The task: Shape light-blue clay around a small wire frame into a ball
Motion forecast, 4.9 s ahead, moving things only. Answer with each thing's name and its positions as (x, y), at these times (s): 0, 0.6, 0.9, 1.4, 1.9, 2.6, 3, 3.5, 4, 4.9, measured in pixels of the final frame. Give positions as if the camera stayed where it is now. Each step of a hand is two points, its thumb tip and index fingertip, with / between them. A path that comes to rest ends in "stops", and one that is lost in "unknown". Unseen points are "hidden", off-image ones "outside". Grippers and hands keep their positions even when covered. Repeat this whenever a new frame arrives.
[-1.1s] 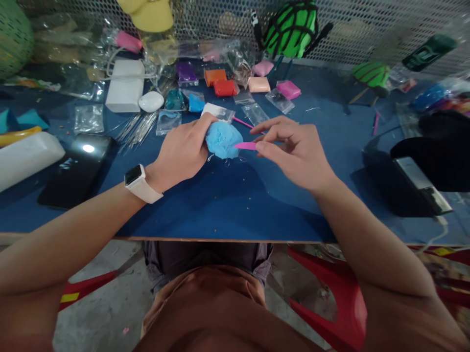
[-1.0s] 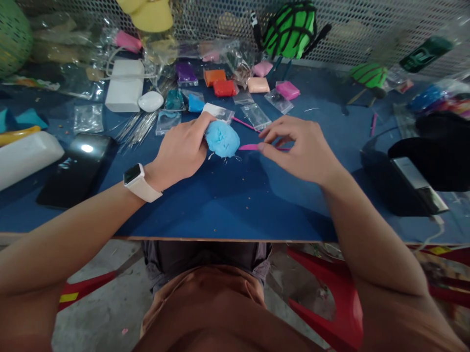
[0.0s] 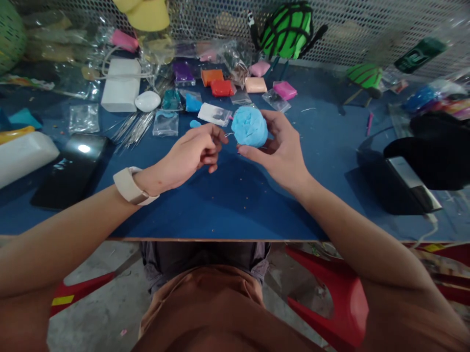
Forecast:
light-blue clay ball on wire frame: (250, 127) (232, 155) (232, 157) (230, 155) (229, 141) (229, 141) (232, 132) (236, 124) (235, 129) (231, 138)
left hand: (217, 144)/(220, 145) (235, 146)/(232, 141) (247, 161)/(238, 137) (219, 175)/(238, 129) (228, 162)/(234, 124) (230, 162)/(231, 125) (235, 152)/(224, 112) (240, 147)/(227, 131) (235, 143)/(227, 126) (241, 145)/(228, 132)
right hand: (234, 153)/(249, 118) (229, 171)/(229, 134) (232, 162)/(225, 150) (239, 153)/(230, 148) (238, 155)/(231, 154) (231, 155)/(238, 128) (233, 148)/(238, 124) (235, 144)/(244, 125) (237, 143)/(243, 137) (238, 145)/(240, 128)

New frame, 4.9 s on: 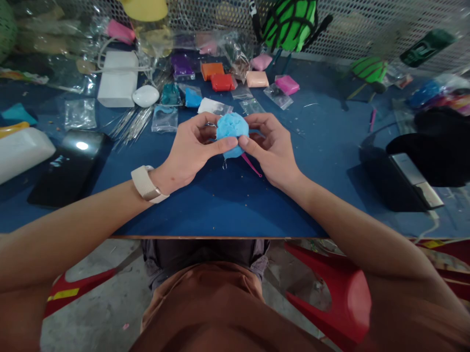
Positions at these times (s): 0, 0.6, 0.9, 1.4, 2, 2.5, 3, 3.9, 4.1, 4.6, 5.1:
left hand: (243, 141)/(229, 128) (244, 146)/(231, 128) (246, 148)/(233, 131) (244, 139)/(232, 130) (246, 148)/(234, 130) (243, 136)/(235, 131) (239, 132)/(235, 133) (242, 140)/(239, 134) (241, 137)/(237, 134) (241, 137)/(237, 132) (241, 137)/(238, 137)
right hand: (240, 141)/(241, 124) (240, 135)/(244, 127) (236, 139)/(245, 129) (240, 136)/(245, 130) (235, 144)/(247, 130) (239, 140)/(246, 129) (243, 139)/(245, 128) (229, 152)/(244, 129) (232, 151)/(243, 129) (233, 146)/(244, 130) (240, 137)/(244, 127)

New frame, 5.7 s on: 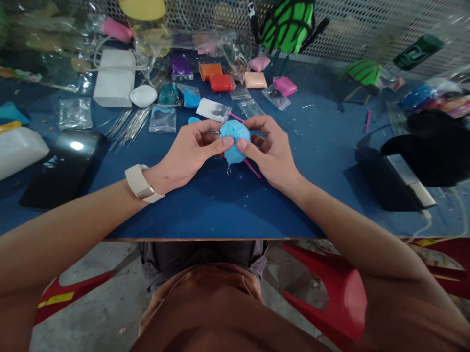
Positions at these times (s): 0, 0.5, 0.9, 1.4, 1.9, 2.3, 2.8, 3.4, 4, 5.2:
left hand: (240, 140)/(235, 136) (236, 136)/(234, 132) (241, 149)/(234, 128) (241, 156)/(234, 129) (241, 147)/(232, 132) (241, 138)/(235, 136) (242, 139)/(229, 146) (242, 139)/(226, 151) (240, 137)/(223, 151) (238, 130)/(224, 150)
right hand: (235, 145)/(240, 129) (234, 153)/(239, 127) (238, 154)/(241, 122) (235, 158)/(241, 122) (236, 156)/(241, 122) (238, 151)/(241, 125) (240, 146)/(243, 127) (240, 144)/(241, 127) (233, 154)/(239, 128) (236, 150)/(242, 128)

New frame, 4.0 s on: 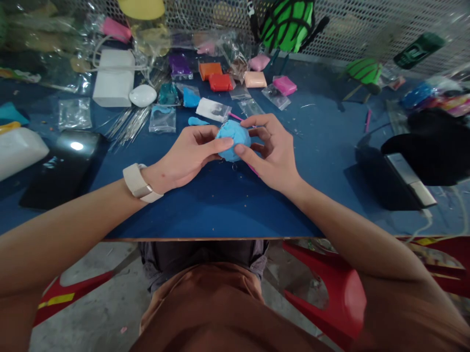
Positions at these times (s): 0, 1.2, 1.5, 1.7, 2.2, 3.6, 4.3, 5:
light-blue clay ball on wire frame: (234, 141) (238, 140) (240, 139) stops
left hand: (240, 136)/(223, 151) (237, 130)/(223, 150) (242, 147)/(235, 148) (241, 145)/(233, 150) (238, 135)/(234, 144) (241, 143)/(229, 151) (240, 138)/(229, 150) (237, 131)/(228, 151)
right hand: (233, 154)/(239, 128) (236, 150)/(241, 128) (237, 149)/(243, 126) (235, 152)/(242, 127) (235, 154)/(244, 125) (229, 165)/(241, 128) (232, 166)/(239, 124) (237, 154)/(242, 127)

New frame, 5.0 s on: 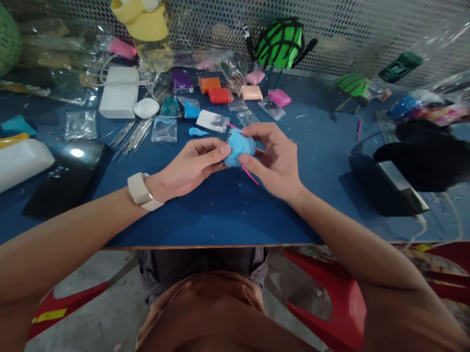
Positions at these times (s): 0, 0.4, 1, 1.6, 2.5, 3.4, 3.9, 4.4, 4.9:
light-blue clay ball on wire frame: (239, 148) (241, 146) (238, 147) (238, 148) (236, 150) (237, 152) (240, 154) (243, 153) (251, 179)
left hand: (235, 143)/(227, 160) (244, 148)/(232, 164) (243, 159)/(232, 164) (244, 174)/(231, 163) (246, 165)/(226, 166) (241, 149)/(228, 162) (240, 160)/(230, 166) (243, 160)/(233, 167) (253, 201)/(240, 196)
right hand: (236, 164)/(240, 138) (237, 163)/(241, 139) (238, 157)/(238, 139) (237, 159)/(239, 140) (237, 157)/(237, 143) (236, 165)/(239, 147) (236, 171)/(238, 150) (238, 165)/(234, 156) (270, 130)/(266, 116)

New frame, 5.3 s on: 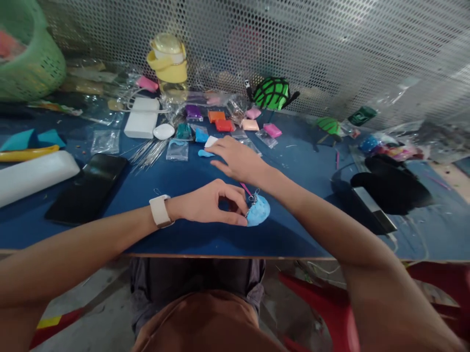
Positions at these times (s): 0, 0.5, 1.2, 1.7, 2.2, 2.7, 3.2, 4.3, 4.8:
light-blue clay ball on wire frame: (258, 210) (253, 202) (252, 203) (251, 203) (251, 204) (251, 203) (250, 204) (238, 166) (241, 168)
small lump of light-blue clay: (205, 154) (204, 143) (202, 153) (205, 156) (207, 146) (201, 159) (200, 150) stops
tiny strip of light-blue clay: hidden hidden hidden hidden hidden hidden hidden (268, 166) (248, 181)
left hand: (250, 229)/(243, 226) (246, 219)/(238, 217) (246, 219)/(238, 217) (247, 219)/(238, 217) (247, 219)/(238, 216) (247, 219)/(237, 217) (247, 219)/(238, 217) (241, 174)/(233, 176) (246, 180)/(237, 180)
right hand: (213, 163)/(205, 157) (212, 149)/(200, 144) (205, 152)/(201, 155) (211, 154)/(206, 159) (208, 144)/(203, 144) (199, 157)/(199, 164) (198, 144)/(207, 145) (266, 150)/(261, 163) (243, 182)/(242, 182)

